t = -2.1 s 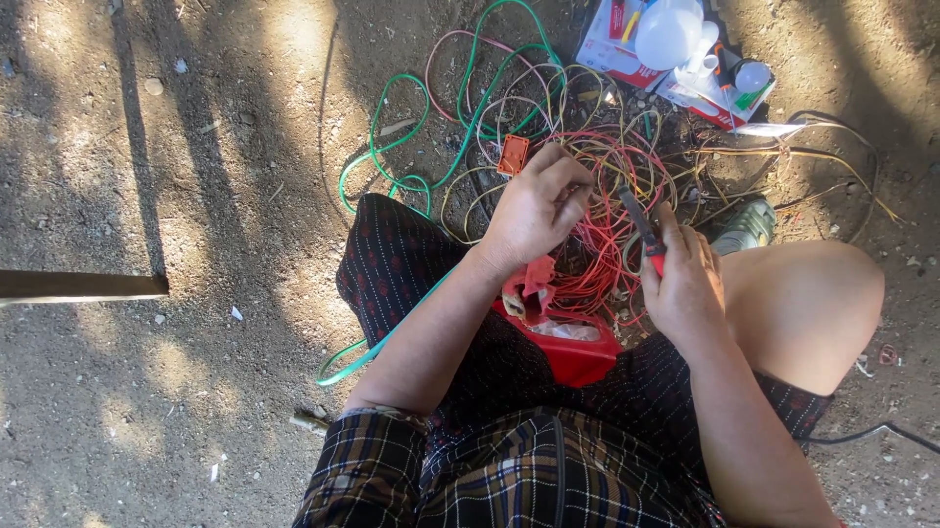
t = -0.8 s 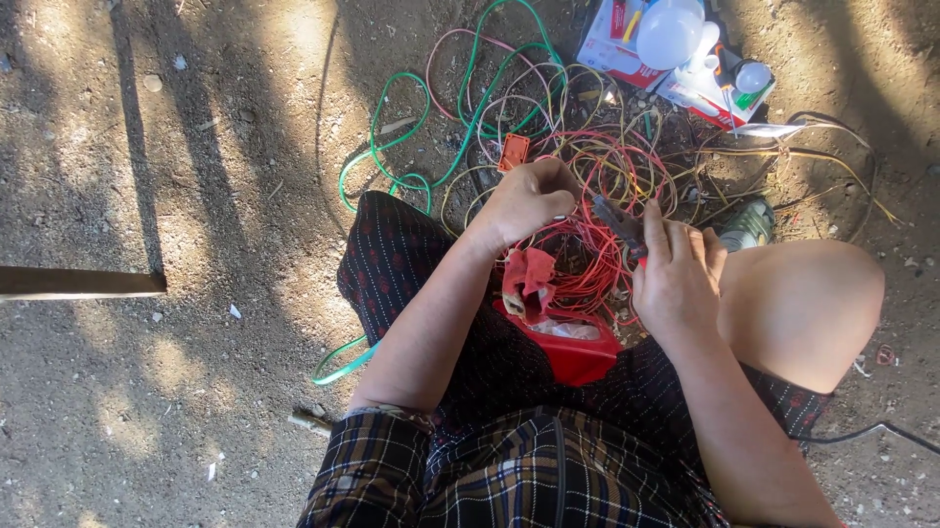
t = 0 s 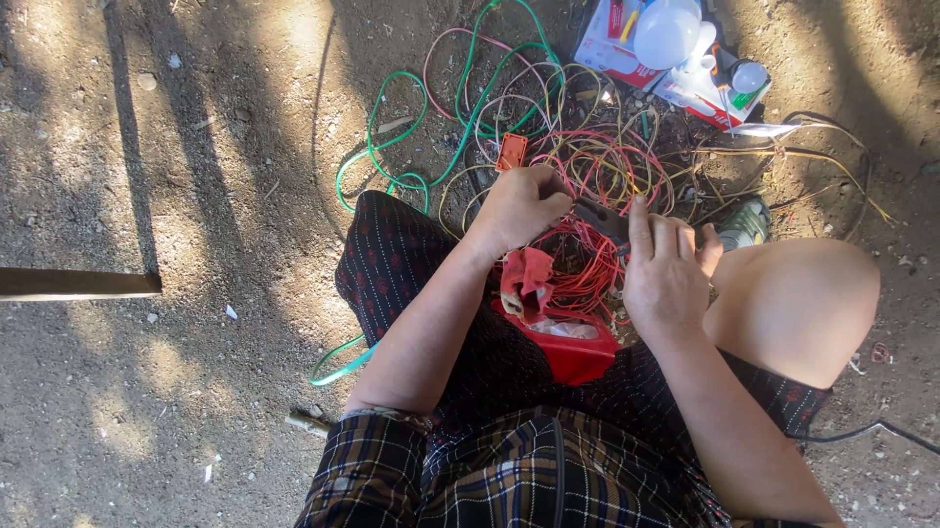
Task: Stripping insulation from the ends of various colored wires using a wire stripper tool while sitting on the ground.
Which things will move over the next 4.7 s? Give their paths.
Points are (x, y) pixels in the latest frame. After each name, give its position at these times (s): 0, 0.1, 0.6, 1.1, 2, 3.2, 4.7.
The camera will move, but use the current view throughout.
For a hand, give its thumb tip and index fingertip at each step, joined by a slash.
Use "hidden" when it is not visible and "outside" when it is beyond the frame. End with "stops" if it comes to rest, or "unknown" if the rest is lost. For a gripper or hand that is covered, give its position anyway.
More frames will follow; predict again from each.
red and black pliers: (609, 224) (610, 224) (613, 232) (623, 260) (636, 246) (599, 226) (625, 235)
left hand: (562, 204)/(567, 205) (560, 205)/(566, 204) (549, 212)/(552, 212) (550, 234)/(548, 218) (538, 193)/(548, 195) (585, 199)/(593, 192) (575, 195)/(581, 183)
right hand: (645, 243)/(637, 195) (644, 243)/(636, 196) (634, 258)/(633, 207) (624, 286)/(620, 261) (618, 267)/(621, 244) (580, 260)/(611, 212) (622, 266)/(629, 212)

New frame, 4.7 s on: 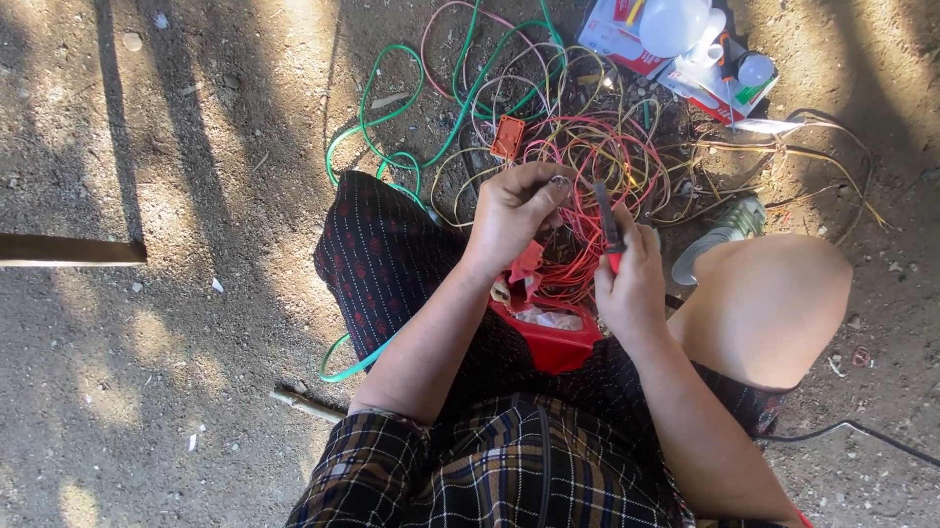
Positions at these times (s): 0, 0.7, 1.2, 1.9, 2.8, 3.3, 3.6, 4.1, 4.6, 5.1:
red and black pliers: (611, 230) (607, 234) (620, 229) (617, 229) (631, 224) (696, 212) (622, 218) (593, 218) hidden hidden
green cable: (416, 166) (423, 167) (425, 168) (420, 168) (427, 167) (455, 156) (456, 153) (430, 146) (368, 335) (476, 257)
left hand: (561, 187)/(567, 175) (561, 187)/(575, 176) (557, 195)/(575, 191) (558, 206)/(569, 196) (562, 185)/(568, 169) (558, 182)/(572, 160) (569, 178)/(561, 167) (552, 160)/(542, 164) (481, 137)/(486, 136) (446, 281)/(440, 260)
right hand: (607, 262)/(616, 208) (600, 265)/(611, 213) (605, 261)/(613, 221) (603, 264)/(608, 230) (614, 260)/(620, 222) (673, 222)/(690, 194) (609, 229)/(613, 218) (603, 218)/(620, 198) (550, 176)/(509, 171) (709, 144)/(704, 145)

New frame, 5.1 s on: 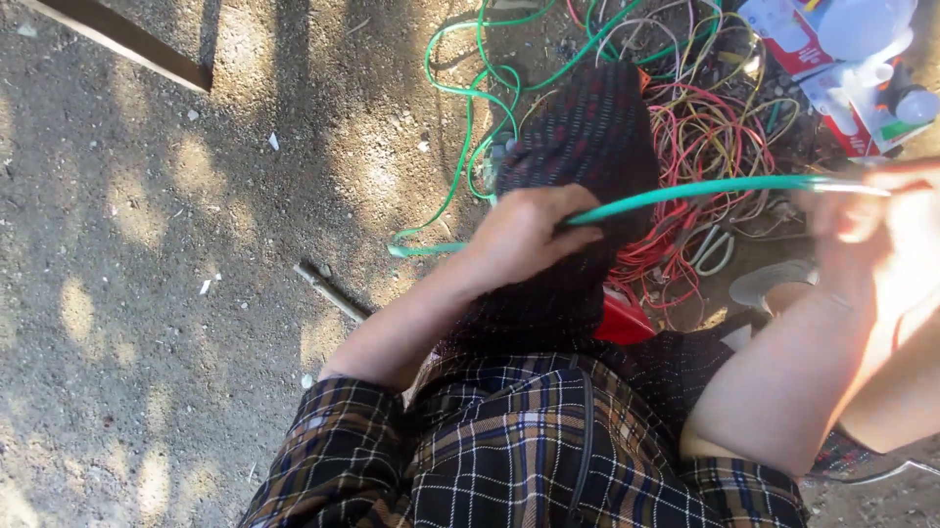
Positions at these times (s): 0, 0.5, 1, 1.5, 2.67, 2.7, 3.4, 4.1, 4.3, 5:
green cable: (587, 216) (577, 36) outside (633, 152) (655, 148) (653, 148) (606, 159) (624, 46) (625, 42) (574, 168)
left hand: (585, 230)/(590, 205) outside/(360, 5) unknown

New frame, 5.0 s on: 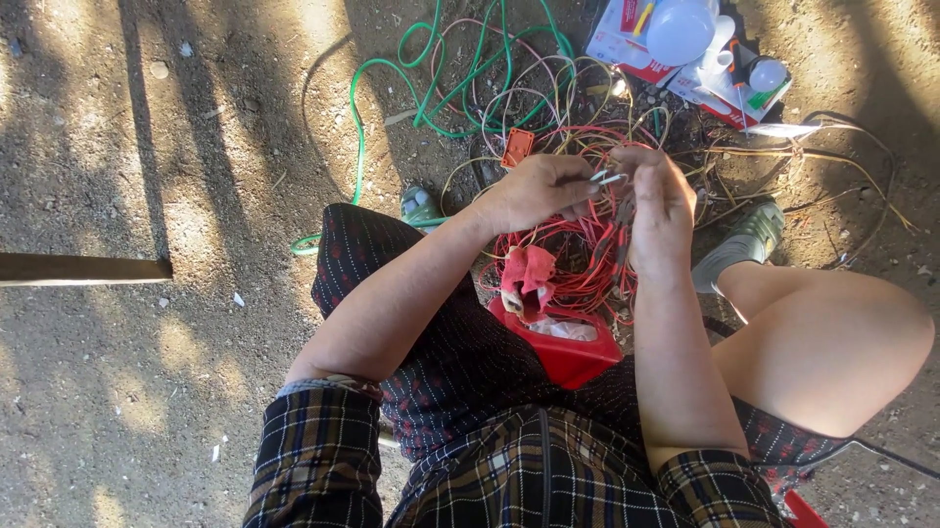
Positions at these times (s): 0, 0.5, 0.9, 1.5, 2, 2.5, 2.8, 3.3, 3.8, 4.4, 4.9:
green cable: (429, 221) (444, 213) (443, 210) (436, 212) (437, 211) (442, 204) (444, 206) (438, 204) (439, 207) (580, 169) (542, 168)
left hand: (589, 187)/(597, 189) (583, 188)/(589, 190) (582, 184)/(586, 184) (579, 178)/(586, 181) (579, 179)/(583, 182) (577, 180)/(580, 178) (577, 185)/(580, 181) (575, 178)/(578, 175) (581, 175)/(581, 179) (564, 178)/(556, 179) (513, 172)/(510, 171)
right hand: (646, 167)/(617, 156) (604, 172)/(595, 159) (641, 166)/(613, 145) (623, 178)/(611, 158) (610, 173)/(606, 162) (608, 177)/(598, 156) (594, 181)/(592, 166) (616, 180)/(603, 152) (606, 181)/(602, 152) (660, 163)/(675, 144) (648, 210)/(650, 208)

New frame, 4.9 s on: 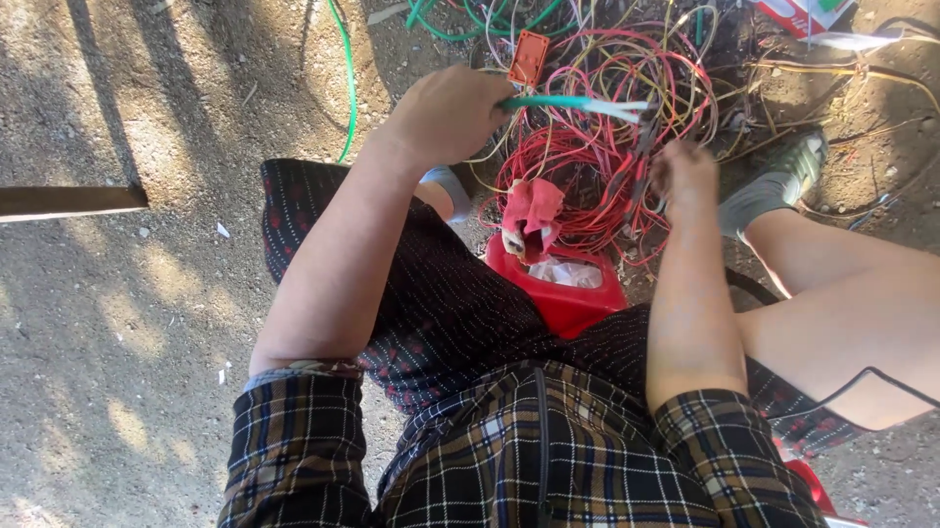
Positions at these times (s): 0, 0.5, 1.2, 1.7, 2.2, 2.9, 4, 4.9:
red and black pliers: (640, 176) (623, 159) (624, 157) (677, 144) (859, 88) (804, 155) (554, 258) (593, 257)
green cable: (536, 101) (546, 130) (381, 31) (388, 21) (367, 57) (353, 58) (403, 160) (413, 158)
left hand: (498, 108)/(495, 106) (522, 124)/(515, 129) (577, 144)/(562, 166) (577, 116)/(568, 138) (565, 106)/(552, 119) (556, 85)/(554, 91) (565, 121)/(577, 104) (574, 140)/(583, 128)
right hand: (668, 145)/(670, 142) (598, 178)/(615, 185) (608, 176)/(615, 187) (667, 148)/(664, 158) (790, 108)/(779, 115) (648, 205)/(691, 155) (557, 308)/(553, 215) (571, 293)/(565, 235)

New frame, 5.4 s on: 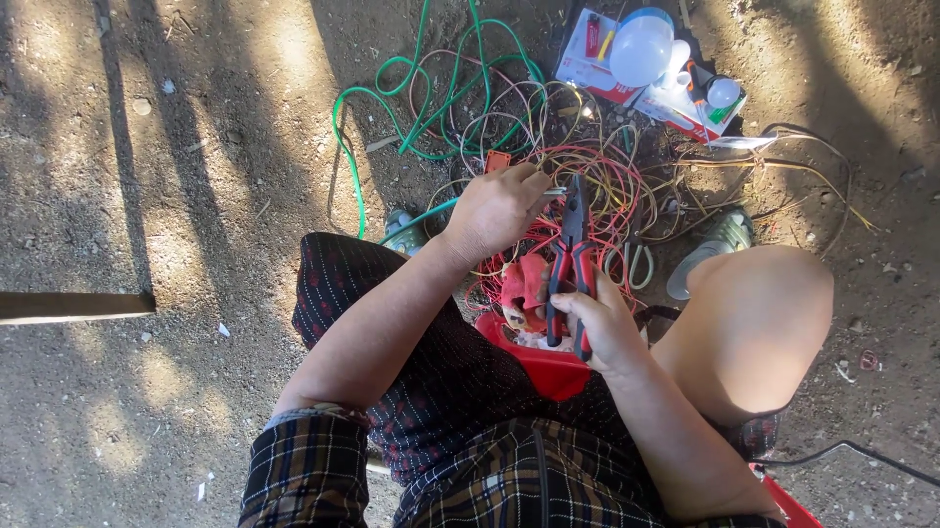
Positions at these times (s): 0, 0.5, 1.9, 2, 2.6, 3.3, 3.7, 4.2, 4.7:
red and black pliers: (571, 254) (567, 253) (568, 254) (566, 253) (548, 256) (560, 253) (559, 254) (567, 253) (558, 253)
left hand: (546, 195)/(542, 187) (549, 178)/(553, 170) (542, 183)/(538, 196) (541, 183)/(537, 196) (546, 178)/(535, 196) (538, 166)/(529, 183) (545, 178)/(533, 175) (550, 188)/(537, 188) (548, 184)/(535, 184)
right hand: (556, 298)/(557, 266) (556, 303)/(551, 246) (558, 306)/(550, 260) (556, 306)/(548, 260) (541, 310)/(540, 250) (548, 304)/(551, 242) (553, 306)/(550, 241) (553, 299)/(559, 246) (545, 301)/(551, 240)

